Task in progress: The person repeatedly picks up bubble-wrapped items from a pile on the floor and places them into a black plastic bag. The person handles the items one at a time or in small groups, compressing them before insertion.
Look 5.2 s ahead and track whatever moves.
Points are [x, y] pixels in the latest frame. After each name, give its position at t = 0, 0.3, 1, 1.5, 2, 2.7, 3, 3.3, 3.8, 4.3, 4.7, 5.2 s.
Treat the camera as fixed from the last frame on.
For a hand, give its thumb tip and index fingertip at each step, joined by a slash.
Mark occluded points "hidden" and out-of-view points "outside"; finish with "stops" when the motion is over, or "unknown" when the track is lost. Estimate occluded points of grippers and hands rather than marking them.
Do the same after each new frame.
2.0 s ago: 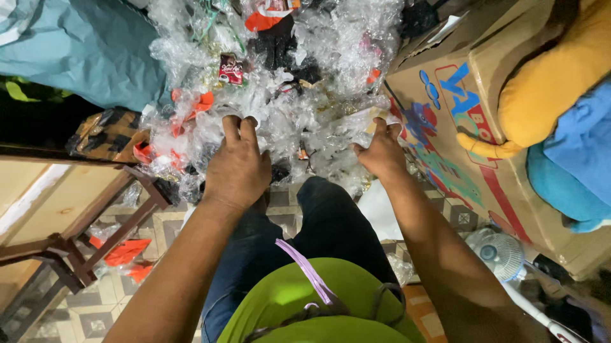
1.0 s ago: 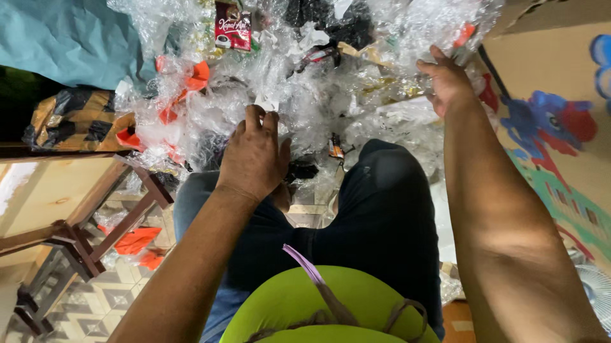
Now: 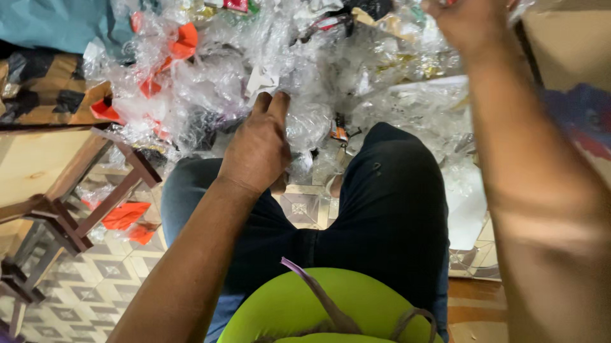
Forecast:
balled-up clear bubble wrap: [307, 124] [305, 128] [294, 110] [292, 102] [288, 100] hidden hidden hidden hidden hidden hidden hidden
bubble wrap with white label: [437, 29] [442, 39] [365, 29] [362, 40] [367, 34] hidden hidden hidden hidden hidden hidden hidden
left hand: [278, 143]/[282, 102] [280, 146]/[285, 105] [262, 144]/[261, 96] [263, 141]/[261, 93] [267, 140]/[250, 81] [365, 193]/outside unknown
right hand: [422, 6]/outside [410, 23]/[436, 4] [373, 44]/[393, 13] [376, 54]/[393, 25] [378, 44]/[386, 9] [386, 121]/[381, 47] [517, 121]/outside outside unknown

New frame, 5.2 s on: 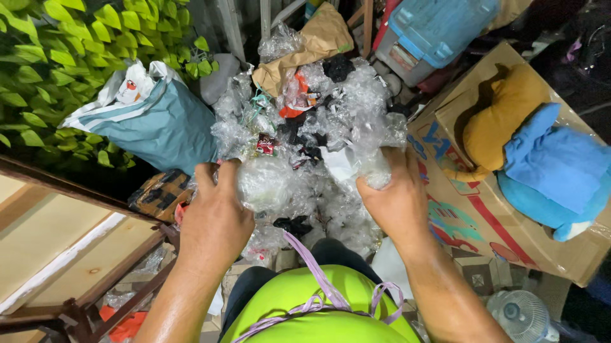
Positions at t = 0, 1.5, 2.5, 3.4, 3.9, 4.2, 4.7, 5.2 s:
balled-up clear bubble wrap: [264, 184] [350, 277] outside outside outside outside outside outside
bubble wrap with white label: [361, 160] [426, 232] [356, 337] outside outside outside outside outside
left hand: [241, 212]/[232, 163] [335, 315]/[318, 256] outside outside outside outside outside outside
right hand: [362, 173]/[382, 145] [428, 247]/[449, 219] outside/[378, 324] outside outside outside outside outside

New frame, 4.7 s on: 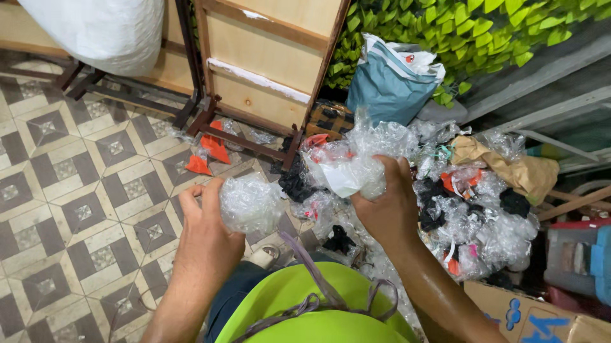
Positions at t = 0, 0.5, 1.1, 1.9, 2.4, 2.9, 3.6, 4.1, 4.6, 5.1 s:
balled-up clear bubble wrap: [251, 204] [210, 221] [125, 208] outside outside outside outside outside outside outside
bubble wrap with white label: [357, 167] [322, 170] [223, 141] [88, 77] [0, 22] outside outside outside outside outside
left hand: [232, 232]/[220, 179] [197, 249]/[182, 212] [98, 243]/[85, 198] outside outside outside outside outside outside outside
right hand: [352, 188]/[375, 159] [323, 193]/[339, 164] [226, 162]/[233, 132] [102, 101]/[92, 63] [13, 40]/outside outside outside outside outside outside

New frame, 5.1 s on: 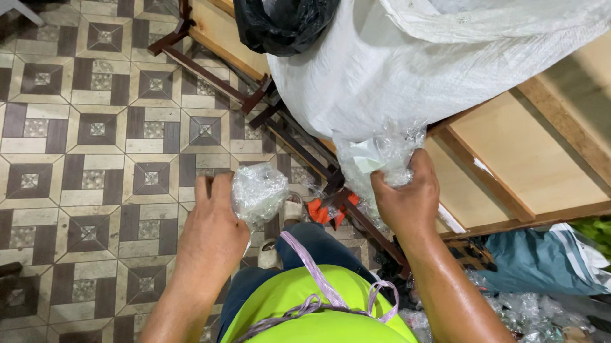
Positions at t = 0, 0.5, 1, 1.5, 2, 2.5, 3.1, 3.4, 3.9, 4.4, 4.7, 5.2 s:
balled-up clear bubble wrap: [259, 192] [254, 171] [264, 146] [262, 133] [261, 100] [222, 77] [241, 96] [249, 102] [252, 103] [255, 95] [249, 85] [278, 12]
bubble wrap with white label: [380, 160] [377, 75] outside outside outside outside outside outside outside outside stops
black plastic bag: [284, 25] [284, 25] [284, 25] [284, 25] [284, 25] [284, 25] [284, 25] [290, 22] [275, 3] outside outside outside
left hand: [236, 222]/[232, 174] [229, 193]/[214, 127] [236, 170]/[218, 92] [232, 140]/[223, 71] [206, 85]/[212, 16] [212, 76]/[162, 39] [200, 83]/[187, 55] [201, 86]/[196, 66] [207, 90]/[200, 58] [207, 80]/[200, 56] [209, 69]/[198, 43] [249, 22]/outside
right hand: [377, 170]/[398, 155] [373, 130]/[403, 99] [370, 92]/[405, 62] [372, 91]/[387, 68] [340, 61]/[368, 36] outside outside outside outside [290, 21]/outside [272, 73]/[292, 44] [300, 117]/[290, 100]

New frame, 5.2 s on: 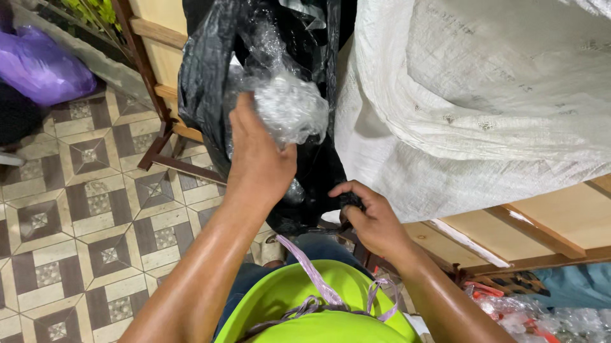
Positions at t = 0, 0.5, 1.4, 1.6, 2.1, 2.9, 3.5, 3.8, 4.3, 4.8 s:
balled-up clear bubble wrap: [289, 111] [302, 155] [317, 156] [295, 151] [305, 166] [258, 146] [258, 146] [258, 146] hidden hidden
black plastic bag: [267, 105] [279, 108] [278, 111] [282, 115] [275, 112] [222, 106] [222, 106] [222, 106] [222, 106] hidden
left hand: [289, 150]/[252, 103] [297, 187]/[269, 136] [333, 202]/[327, 169] [329, 191]/[304, 182] [322, 192]/[310, 180] [295, 209]/[277, 171] [393, 243]/[413, 211] [448, 269]/[472, 233] [522, 331]/[551, 297] outside
right hand: [347, 208]/[334, 195] [361, 197]/[353, 183] [359, 198]/[351, 190] [363, 203]/[354, 192] [365, 207]/[365, 176] [462, 257]/[490, 229] outside outside outside outside

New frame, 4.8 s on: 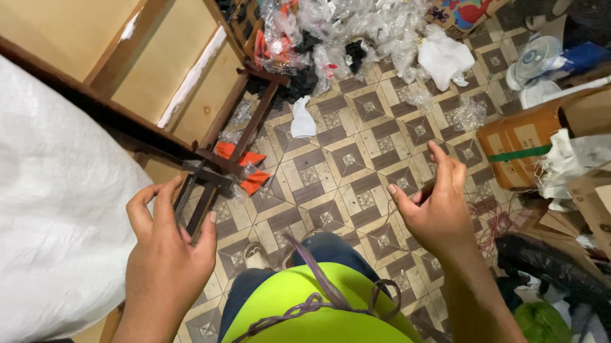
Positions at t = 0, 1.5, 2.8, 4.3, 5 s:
left hand: [211, 221]/[177, 182] [359, 38]/outside outside outside outside
right hand: [393, 190]/[433, 141] [474, 70]/[521, 31] outside outside outside

